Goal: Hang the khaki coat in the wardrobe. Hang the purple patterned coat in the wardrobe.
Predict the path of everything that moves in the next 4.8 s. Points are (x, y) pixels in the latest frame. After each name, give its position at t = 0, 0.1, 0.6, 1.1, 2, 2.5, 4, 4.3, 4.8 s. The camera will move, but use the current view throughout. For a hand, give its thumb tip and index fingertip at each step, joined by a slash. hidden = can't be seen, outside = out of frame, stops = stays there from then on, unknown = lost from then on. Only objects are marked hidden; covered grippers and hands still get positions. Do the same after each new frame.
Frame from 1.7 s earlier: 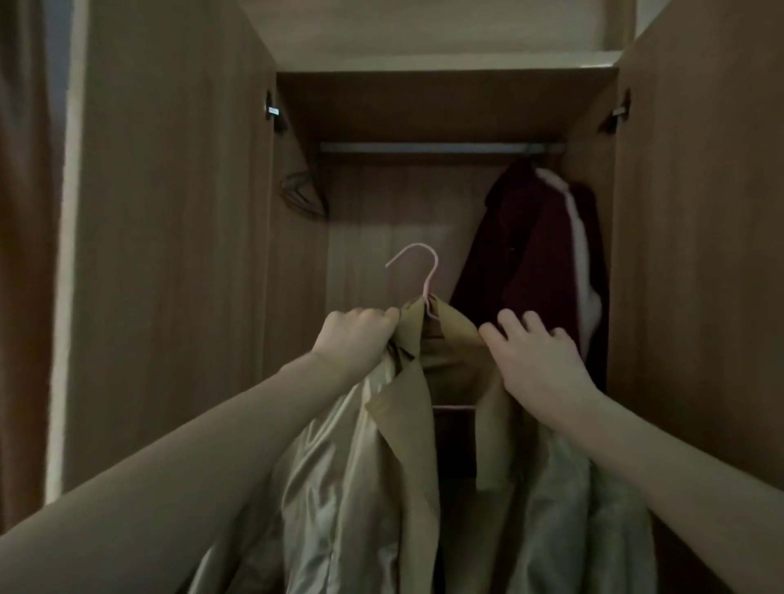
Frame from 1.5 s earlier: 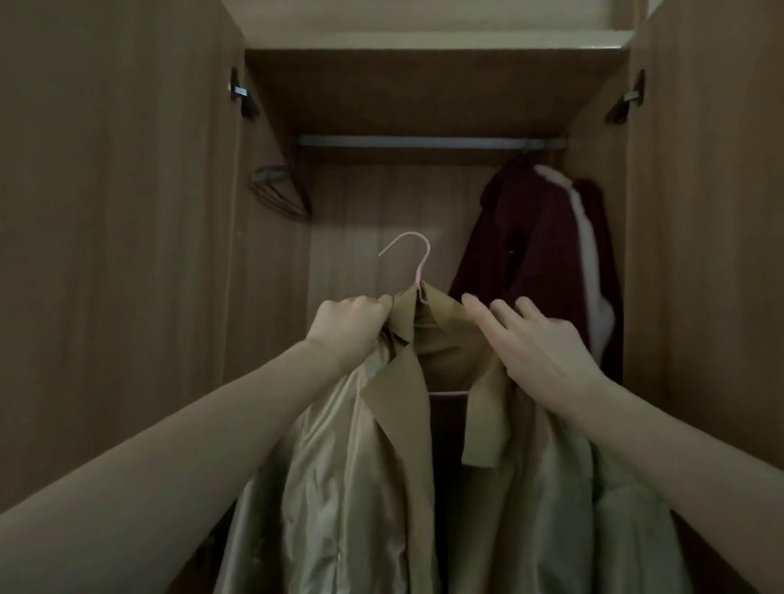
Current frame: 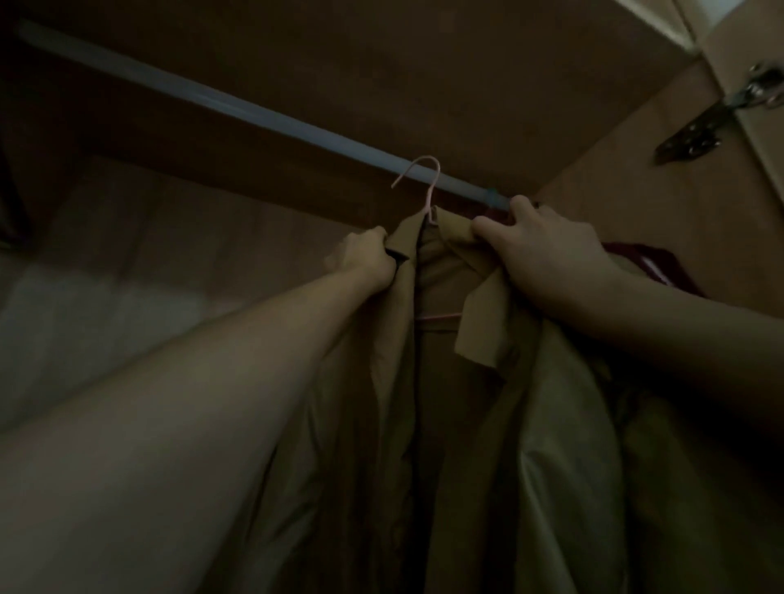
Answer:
khaki coat on a pink hanger: (472, 441) (476, 421) (503, 387) (492, 421) outside hidden hidden hidden hidden
left hand: (392, 250)/(389, 251) (395, 237)/(395, 237) (431, 263)/(414, 260) (451, 346)/(444, 349) outside unknown
right hand: (485, 259)/(472, 224) (484, 237)/(475, 212) (469, 211)/(471, 214) (506, 259)/(505, 244) outside unknown

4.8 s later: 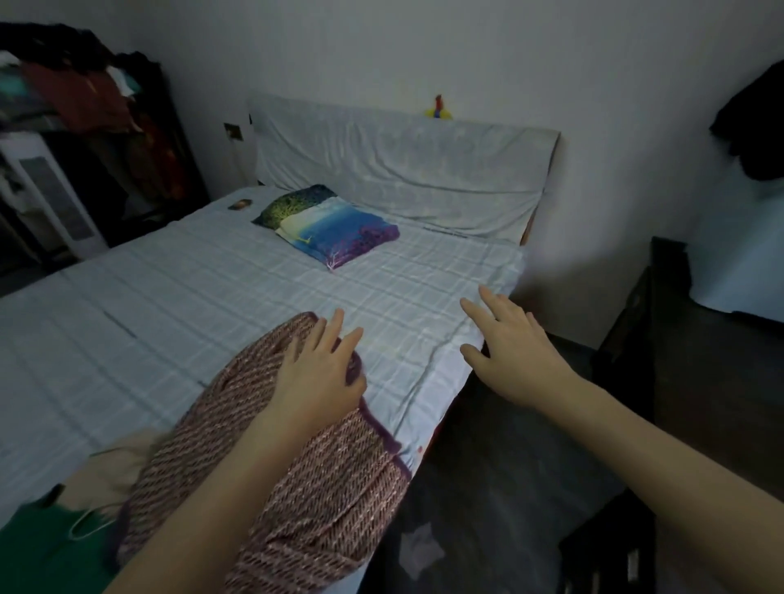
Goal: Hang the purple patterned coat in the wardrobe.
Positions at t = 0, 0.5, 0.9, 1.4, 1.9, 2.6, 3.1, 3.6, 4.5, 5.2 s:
purple patterned coat on a hanger: (288, 472) (288, 472) (288, 472) (288, 472) (288, 472) (248, 447) (253, 436) (268, 383) (302, 281) (151, 257)
left hand: (365, 369)/(361, 320) (318, 342)/(305, 304) (267, 320)/(248, 295) (198, 434)/(163, 433) (175, 516)/(129, 543) (177, 565)/(141, 570) (172, 559)/(160, 563) (232, 447)/(233, 443) (220, 247)/(216, 252) outside
right hand: (462, 343)/(464, 292) (377, 297)/(371, 262) (307, 278)/(297, 252) (208, 368)/(182, 353) (184, 451)/(153, 448) (176, 517)/(162, 526) (185, 512)/(188, 514) (229, 431)/(232, 433) (279, 211)/(268, 208) (85, 137)/(54, 119)

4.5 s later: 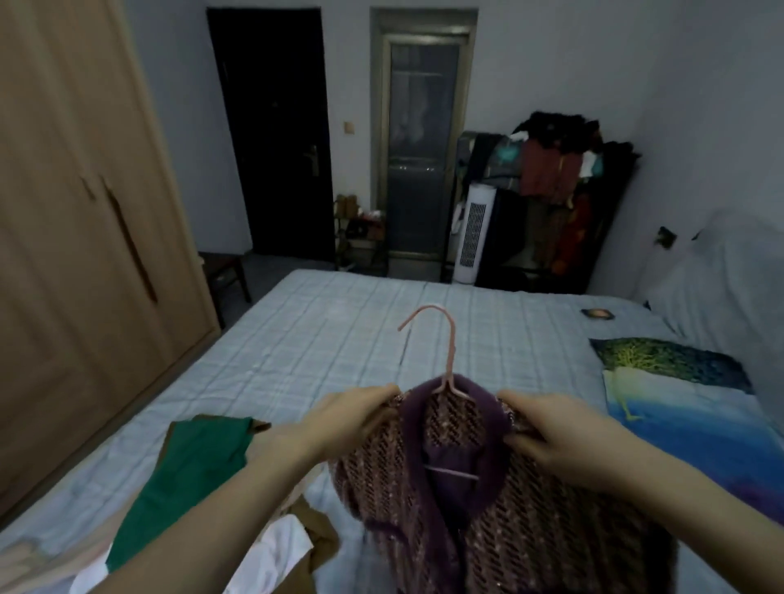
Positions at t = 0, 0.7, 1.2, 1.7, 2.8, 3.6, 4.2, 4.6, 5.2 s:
purple patterned coat on a hanger: (490, 521) (234, 411) outside hidden hidden hidden hidden hidden hidden
left hand: (399, 411)/(395, 410) (127, 252)/(145, 219) outside unknown
right hand: (504, 436)/(493, 419) (300, 252)/(283, 227) outside unknown

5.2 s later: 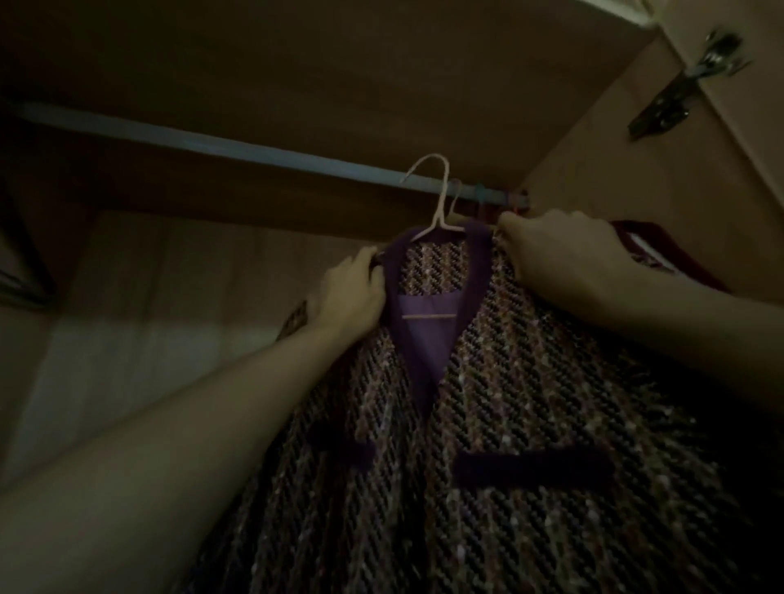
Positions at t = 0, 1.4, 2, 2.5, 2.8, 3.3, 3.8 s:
purple patterned coat on a hanger: (441, 441) (528, 410) (519, 469) (524, 497) outside stops
left hand: (382, 263)/(380, 250) (507, 344)/(474, 311) (480, 412)/(475, 387) outside outside unknown
right hand: (500, 230)/(506, 234) (517, 304)/(522, 245) (508, 346)/(515, 289) outside/(521, 534) outside unknown

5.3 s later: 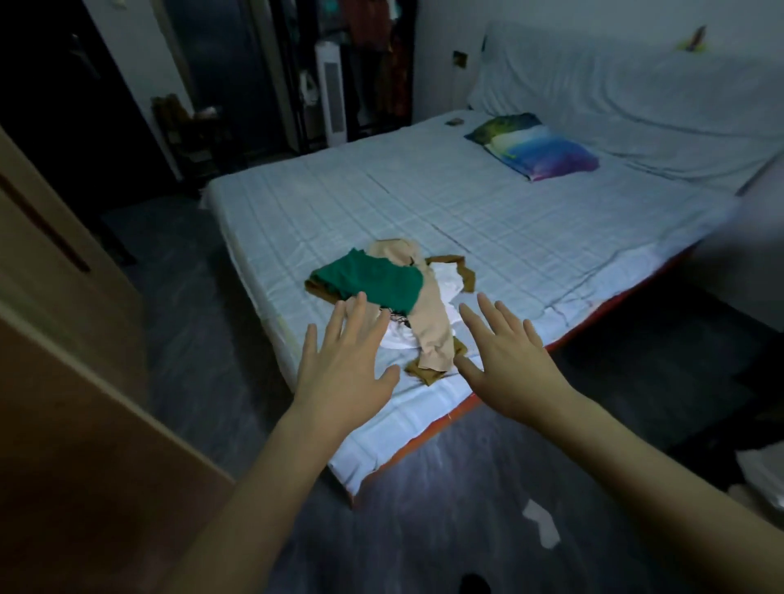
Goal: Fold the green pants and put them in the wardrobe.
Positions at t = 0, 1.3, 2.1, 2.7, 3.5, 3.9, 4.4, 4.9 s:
green pants: (371, 279) (371, 279) (371, 279) (374, 275) (436, 229) (512, 230) (533, 217) (569, 196)
left hand: (397, 358)/(385, 299) (494, 237)/(478, 222) (411, 246)/(395, 245) (404, 297)/(400, 296) (464, 217)/(458, 231) (523, 191)/(516, 202) (542, 175)/(546, 176) (583, 135)/(557, 153)
right hand: (454, 350)/(464, 297) (526, 228)/(519, 203) (427, 236)/(414, 225) (424, 288)/(409, 287) (473, 222)/(471, 220) (525, 200)/(514, 196) (571, 168)/(567, 173) (596, 143)/(595, 147)

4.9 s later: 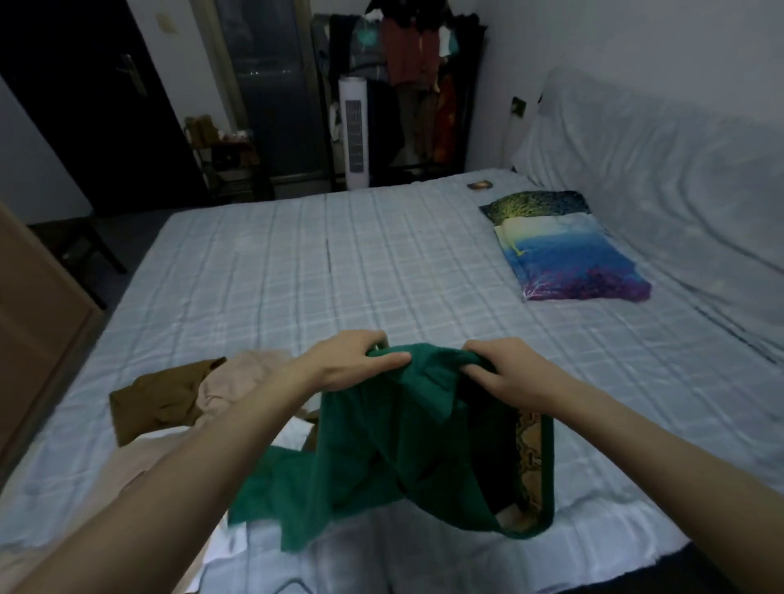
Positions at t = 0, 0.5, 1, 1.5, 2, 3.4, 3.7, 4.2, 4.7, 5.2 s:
green pants: (398, 447) (465, 410) (411, 391) (391, 395) (375, 241) (410, 378) (411, 390) (413, 402) (421, 404) (439, 382)
left hand: (411, 355)/(388, 359) (457, 319)/(469, 325) (342, 304)/(351, 302) (284, 327)/(288, 345) (288, 152)/(303, 158) (348, 505)/(351, 475) (347, 514)/(356, 494) (344, 503)/(345, 504) (358, 460)/(366, 463) (462, 410)/(456, 409)
right hand: (461, 367)/(464, 369) (526, 357)/(514, 343) (520, 322)/(515, 326) (469, 325)/(468, 323) (447, 153)/(436, 158) (522, 478)/(495, 448) (528, 497)/(503, 463) (463, 491)/(466, 472) (367, 490)/(367, 488) (458, 445)/(453, 438)

